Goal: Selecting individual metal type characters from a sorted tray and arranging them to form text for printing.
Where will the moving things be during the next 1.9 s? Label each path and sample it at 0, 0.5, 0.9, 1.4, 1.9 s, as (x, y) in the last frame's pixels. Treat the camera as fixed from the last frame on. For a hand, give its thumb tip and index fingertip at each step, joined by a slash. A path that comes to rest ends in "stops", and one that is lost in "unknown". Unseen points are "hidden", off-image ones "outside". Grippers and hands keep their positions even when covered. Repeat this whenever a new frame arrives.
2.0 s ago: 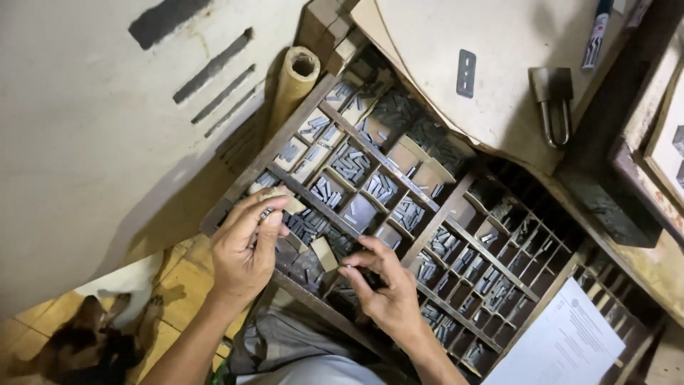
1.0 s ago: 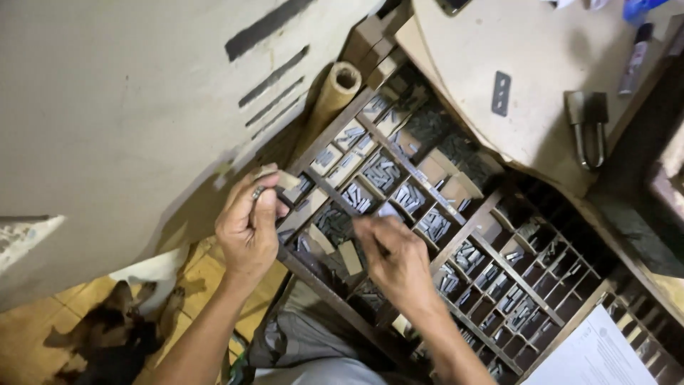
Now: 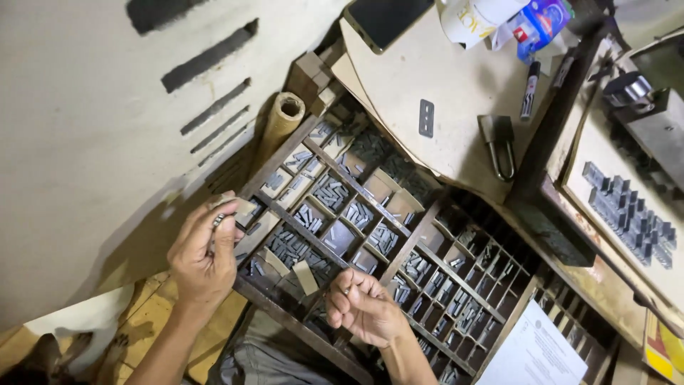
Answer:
single metal type piece: (347, 291) (356, 295) (401, 316) (402, 312) hidden
right hand: (349, 296)/(346, 295) (359, 293)/(354, 293) (400, 315)/(398, 314) (402, 311)/(397, 313) (325, 197)/(316, 196)

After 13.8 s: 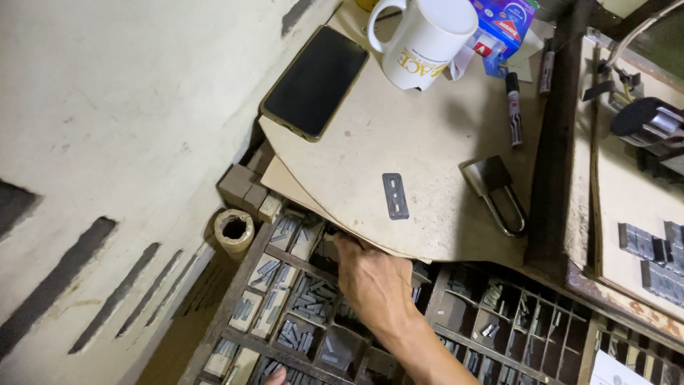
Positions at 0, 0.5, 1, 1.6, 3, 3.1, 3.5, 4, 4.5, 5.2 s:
small cardboard divider strip: hidden hidden hidden hidden hidden hidden (293, 383) (311, 366) (312, 366) (297, 370)
right hand: (353, 248)/(340, 236) (336, 246)/(343, 253) (343, 238)/(346, 239) (350, 246)/(337, 225) (350, 235)/(348, 221) (354, 236)/(363, 213) outside (341, 244)/(339, 242) (348, 237)/(347, 244) outside/(298, 378)

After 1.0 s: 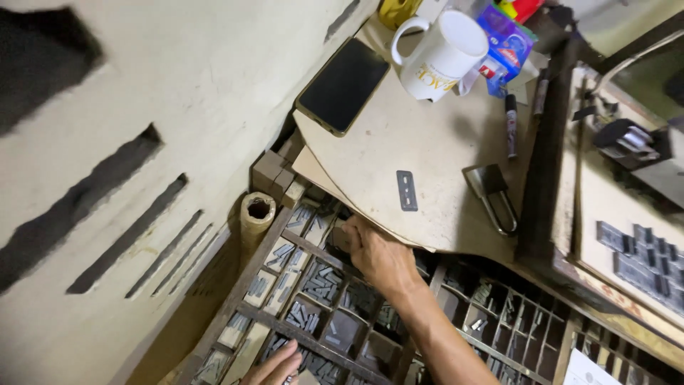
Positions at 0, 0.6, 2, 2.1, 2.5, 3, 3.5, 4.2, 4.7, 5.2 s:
row of metal type characters: (290, 380) (291, 375) (290, 378) (291, 376) outside (294, 376) (294, 377) (293, 381) (281, 376) (282, 379)
small cardboard divider strip: hidden hidden hidden hidden (303, 352) (314, 343) (315, 344) (301, 346) hidden hidden
left hand: outside/(301, 357) (296, 384)/(301, 345) (294, 379)/(302, 345) (294, 381)/(303, 344) outside/(309, 354) (300, 384)/(306, 347) outside/(308, 351) (299, 380)/(300, 352) (289, 378)/(289, 351) outside/(291, 353)
right hand: (349, 228)/(351, 230) (355, 236)/(344, 217) (357, 225)/(354, 213) (360, 226)/(368, 208) (307, 358)/(300, 352) (348, 233)/(345, 232) (354, 227)/(351, 235) (331, 373)/(302, 354) (350, 234)/(345, 237) (345, 230)/(341, 231)

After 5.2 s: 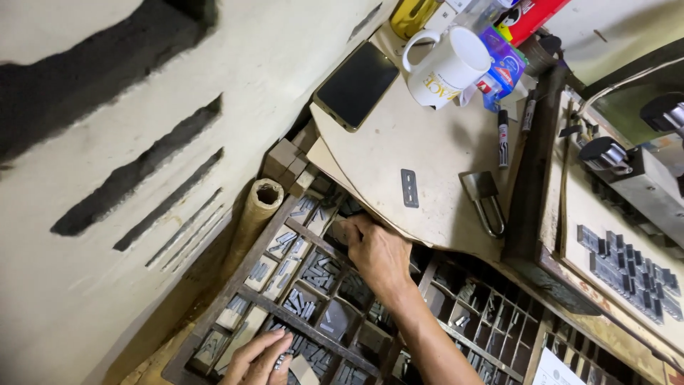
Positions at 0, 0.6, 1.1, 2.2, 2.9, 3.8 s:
row of metal type characters: (280, 361) (284, 355) (330, 372) outside outside outside
left hand: (288, 368)/(291, 337) (292, 354)/(296, 327) (329, 384)/(344, 360) outside outside outside
right hand: (351, 223)/(346, 223) (350, 225)/(357, 209) outside outside outside outside

